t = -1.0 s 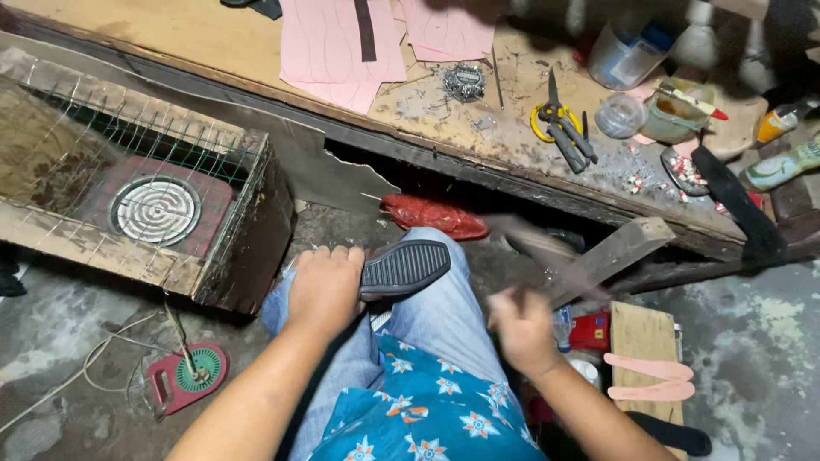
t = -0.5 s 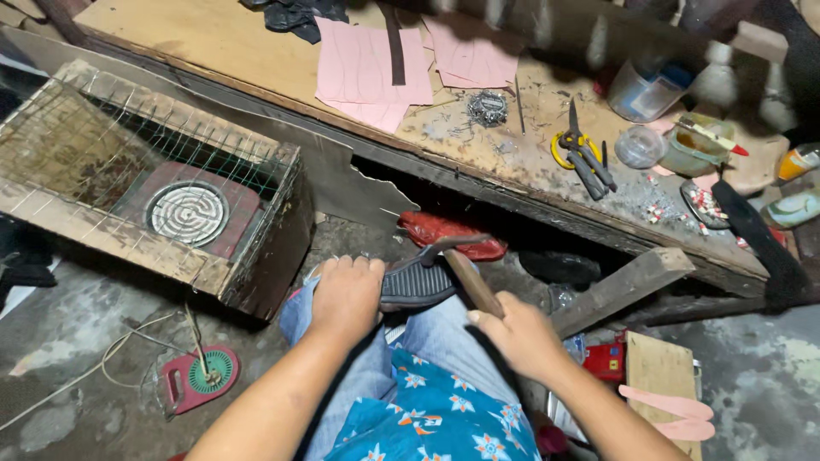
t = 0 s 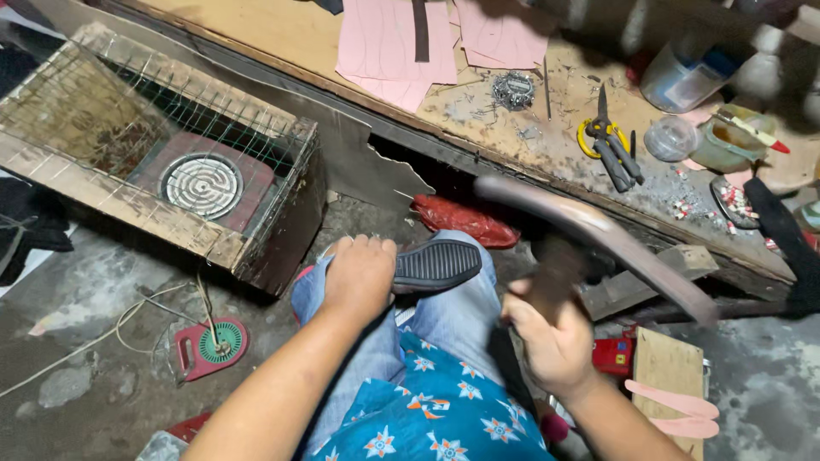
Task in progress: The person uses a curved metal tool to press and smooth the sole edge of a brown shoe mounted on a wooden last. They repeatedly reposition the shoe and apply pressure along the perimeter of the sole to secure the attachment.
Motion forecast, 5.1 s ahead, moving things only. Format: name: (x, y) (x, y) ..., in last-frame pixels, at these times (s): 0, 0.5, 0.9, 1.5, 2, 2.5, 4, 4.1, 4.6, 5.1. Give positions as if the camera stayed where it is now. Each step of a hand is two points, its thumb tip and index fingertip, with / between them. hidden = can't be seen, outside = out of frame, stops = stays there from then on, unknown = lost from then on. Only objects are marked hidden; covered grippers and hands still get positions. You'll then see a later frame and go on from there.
brown shoe with black sole on a wooden last: (413, 269) (411, 264) (412, 266) (405, 265) (397, 269) (369, 315) (371, 316) (371, 313) (364, 323) (364, 322)
cobbler's hammer with curved metal head: (570, 243) (492, 280) (512, 290) (484, 299) (418, 272) (498, 294) (418, 268) (423, 264) (456, 293) (429, 326)
left hand: (385, 280)/(386, 257) (383, 283)/(386, 257) (382, 273)/(390, 250) (374, 294)/(365, 252) (375, 295)/(364, 252) (360, 271)/(367, 251) (361, 264)/(361, 255) (360, 264)/(360, 255) (348, 271)/(357, 260) (349, 269)/(356, 260)
right hand: (496, 308)/(495, 307) (511, 315)/(525, 314) (517, 328)/(532, 327) (478, 331)/(480, 306) (433, 324)/(440, 312) (470, 308)/(466, 284) (400, 303)/(415, 299) (400, 300)/(415, 292) (444, 319)/(430, 279) (407, 334)/(400, 305)

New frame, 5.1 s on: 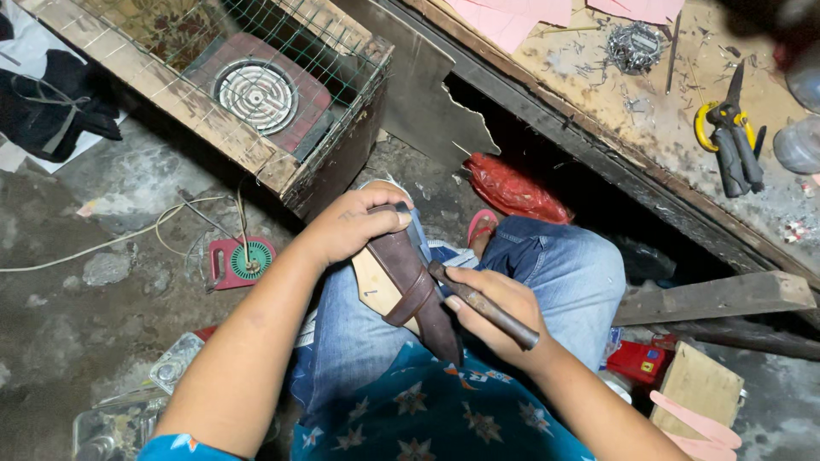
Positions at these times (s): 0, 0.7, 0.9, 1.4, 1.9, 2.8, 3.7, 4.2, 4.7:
brown shoe with black sole on a wooden last: (407, 282) (405, 279) (406, 275) (407, 270) (409, 269) (415, 261) (414, 266) stops
cobbler's hammer with curved metal head: (482, 305) (473, 308) (474, 304) (462, 283) (467, 267) (471, 201) (482, 222) (486, 225) (489, 245)
left hand: (403, 222)/(409, 214) (403, 222)/(412, 215) (405, 220)/(412, 212) (398, 199)/(408, 202) (403, 193)/(413, 200) (423, 192)/(396, 214) (432, 195)/(409, 214) stops
right hand: (455, 307)/(454, 275) (444, 300)/(446, 274) (443, 296)/(445, 271) (433, 271)/(436, 249) (428, 250)/(431, 226) (450, 225)/(458, 214) (443, 242)/(473, 228) (454, 247)/(482, 231) (453, 256)/(483, 244)

